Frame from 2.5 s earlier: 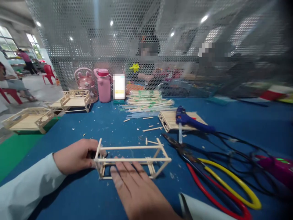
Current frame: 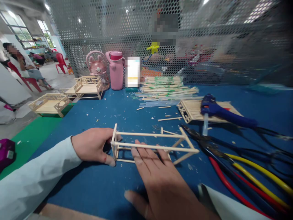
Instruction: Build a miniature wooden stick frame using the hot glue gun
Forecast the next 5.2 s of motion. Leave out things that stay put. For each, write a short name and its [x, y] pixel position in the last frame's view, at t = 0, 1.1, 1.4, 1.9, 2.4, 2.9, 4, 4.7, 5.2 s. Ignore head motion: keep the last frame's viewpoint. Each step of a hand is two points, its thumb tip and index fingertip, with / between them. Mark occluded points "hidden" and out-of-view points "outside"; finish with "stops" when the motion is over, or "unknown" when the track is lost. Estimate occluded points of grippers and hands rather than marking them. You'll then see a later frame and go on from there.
rectangular wooden stick frame: [151, 147] [147, 146] [148, 145] [150, 145] [151, 144] [149, 145] [137, 120] [131, 118] [131, 118]
left hand: [116, 165]/[119, 143] [115, 164]/[116, 146] [115, 164]/[116, 146] [115, 164]/[117, 146] [115, 164]/[116, 146] [115, 163]/[117, 146] [117, 137]/[111, 139] [99, 102]/[92, 119] [103, 98]/[104, 105]
right hand: [127, 186]/[131, 150] [125, 199]/[129, 154] [122, 201]/[129, 154] [120, 199]/[127, 152] [120, 197]/[126, 154] [119, 204]/[123, 157] [142, 108]/[146, 117] [160, 126]/[167, 127] [169, 127]/[166, 123]

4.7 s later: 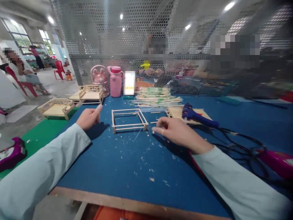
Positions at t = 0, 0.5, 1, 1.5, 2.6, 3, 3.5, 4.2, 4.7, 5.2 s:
left hand: [104, 106]/[98, 121] [107, 104]/[106, 109] [114, 111]/[113, 110] [118, 111]/[115, 109] [116, 113]/[113, 112] [117, 114]/[113, 111] [117, 113]/[113, 112] [116, 113]/[113, 113] [117, 114]/[114, 113] [118, 112]/[115, 110]
right hand: [152, 127]/[157, 128] [159, 128]/[157, 125] [153, 129]/[152, 123] [152, 130]/[147, 129] [148, 126]/[143, 119] [152, 131]/[144, 122] [147, 129]/[143, 128] [150, 131]/[145, 132] [174, 116]/[168, 107] [199, 113]/[199, 103]

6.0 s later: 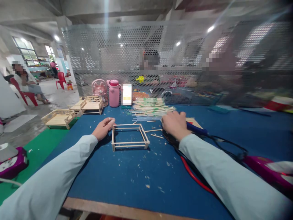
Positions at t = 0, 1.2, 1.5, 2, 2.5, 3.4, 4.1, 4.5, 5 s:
pair of wooden chopsticks: hidden hidden hidden hidden hidden [138, 98] [148, 120] [132, 139] [147, 117]
clear and green plastic chopstick wrappers: hidden hidden hidden hidden hidden hidden [144, 111] [121, 119] [149, 130]
left hand: [116, 121]/[116, 121] [115, 125]/[114, 125] [116, 125]/[114, 125] [113, 119]/[112, 121] [112, 118]/[113, 122] [112, 120]/[113, 124] [97, 110]/[100, 112] [126, 110]/[131, 113] [163, 129]/[160, 134]
right hand: [166, 121]/[165, 123] [156, 137]/[148, 128] [146, 138]/[146, 130] [152, 118]/[151, 115] [137, 113]/[138, 110] [136, 100]/[136, 101] [157, 148]/[150, 141] [141, 188]/[147, 156] [148, 146]/[143, 157]

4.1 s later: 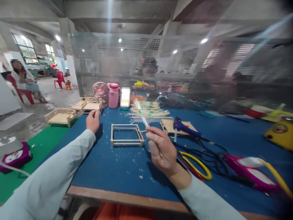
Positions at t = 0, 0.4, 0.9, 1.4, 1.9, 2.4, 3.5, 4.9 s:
pair of wooden chopsticks: [144, 120] [130, 135] [143, 118] [167, 147] [210, 132] [153, 114] hidden [159, 137]
pair of wooden chopsticks: hidden hidden hidden hidden hidden hidden [139, 106] [138, 118]
clear and green plastic chopstick wrappers: [141, 112] [122, 118] [145, 128] [160, 152] [100, 108] [99, 111] [95, 109] [126, 116]
left hand: [99, 110]/[101, 113] [126, 111]/[130, 114] [155, 127]/[154, 132] [155, 163]/[153, 171] [100, 111]/[103, 116] [103, 115]/[105, 119] [102, 113]/[105, 114] [131, 128]/[128, 140]
right hand: [150, 144]/[145, 137] [137, 174]/[142, 147] [143, 142]/[138, 152] [168, 131]/[153, 142] [225, 119]/[199, 121] [143, 113]/[144, 112] [137, 108]/[134, 109] [159, 123]/[151, 113]

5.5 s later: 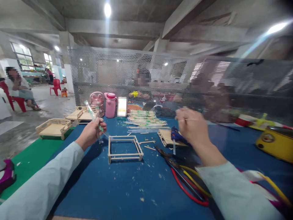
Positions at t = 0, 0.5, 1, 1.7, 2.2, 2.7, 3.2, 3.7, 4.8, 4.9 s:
pair of wooden chopsticks: hidden hidden hidden [146, 183] [158, 172] [173, 141] [205, 108] [146, 125] [147, 161] [147, 161]
pair of wooden chopsticks: [190, 120] hidden hidden [145, 200] [166, 179] [170, 144] [208, 110] [149, 127] [149, 156] [149, 156]
pair of wooden chopsticks: hidden [128, 123] [130, 119] [128, 147] [138, 127] [158, 149] [202, 106] [151, 128] [141, 141] [141, 141]
clear and green plastic chopstick wrappers: [93, 115] [98, 127] [99, 127] [118, 121] [132, 131] [143, 147] [91, 127] [88, 121] [93, 126] [93, 125]
left hand: [102, 117]/[103, 123] [107, 127]/[100, 134] [111, 130]/[102, 134] [125, 118]/[130, 124] [147, 133]/[143, 145] [156, 154]/[147, 171] [99, 125]/[96, 129] [98, 117]/[98, 123] [104, 121]/[104, 131] [105, 122]/[104, 131]
right hand: [172, 113]/[167, 116] [132, 127]/[132, 125] [131, 122]/[131, 121] [138, 172]/[130, 168] [155, 142]/[153, 132] [166, 132]/[159, 125] [169, 120]/[163, 126] [148, 135]/[147, 141] [138, 127]/[139, 124] [136, 126]/[137, 124]

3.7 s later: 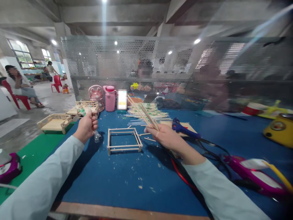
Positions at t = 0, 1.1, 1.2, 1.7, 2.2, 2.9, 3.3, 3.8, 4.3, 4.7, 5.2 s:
pair of wooden chopsticks: [146, 116] [146, 151] stops
pair of wooden chopsticks: [148, 117] [147, 146] stops
pair of wooden chopsticks: [150, 119] [141, 133] [141, 133] [141, 133] [141, 133] [141, 133] [141, 133] [141, 133] [141, 133] [141, 133] hidden
pair of wooden chopsticks: hidden hidden hidden hidden [136, 116] [141, 105] [112, 141] [120, 136] [189, 131] [141, 136] hidden
clear and green plastic chopstick wrappers: [87, 114] [92, 119] [92, 118] [93, 118] [94, 118] [93, 118] [106, 124] [117, 133] [123, 138] [117, 125] [141, 136]
left hand: [97, 110]/[96, 116] [103, 114]/[103, 124] [104, 114]/[104, 124] [105, 115]/[105, 125] [104, 115]/[104, 125] [103, 114]/[104, 124] [106, 112]/[114, 120] [128, 135]/[122, 151] [131, 158]/[131, 150] [129, 129]/[127, 139] [137, 135]/[133, 146]
right hand: [147, 126]/[147, 132] [139, 119]/[140, 116] [137, 119]/[138, 116] [139, 115]/[140, 113] [138, 118]/[138, 116] [140, 100]/[140, 101] [124, 172]/[113, 170] [143, 132]/[139, 128] [204, 98]/[192, 115] [140, 128]/[139, 125] [136, 127]/[136, 137]

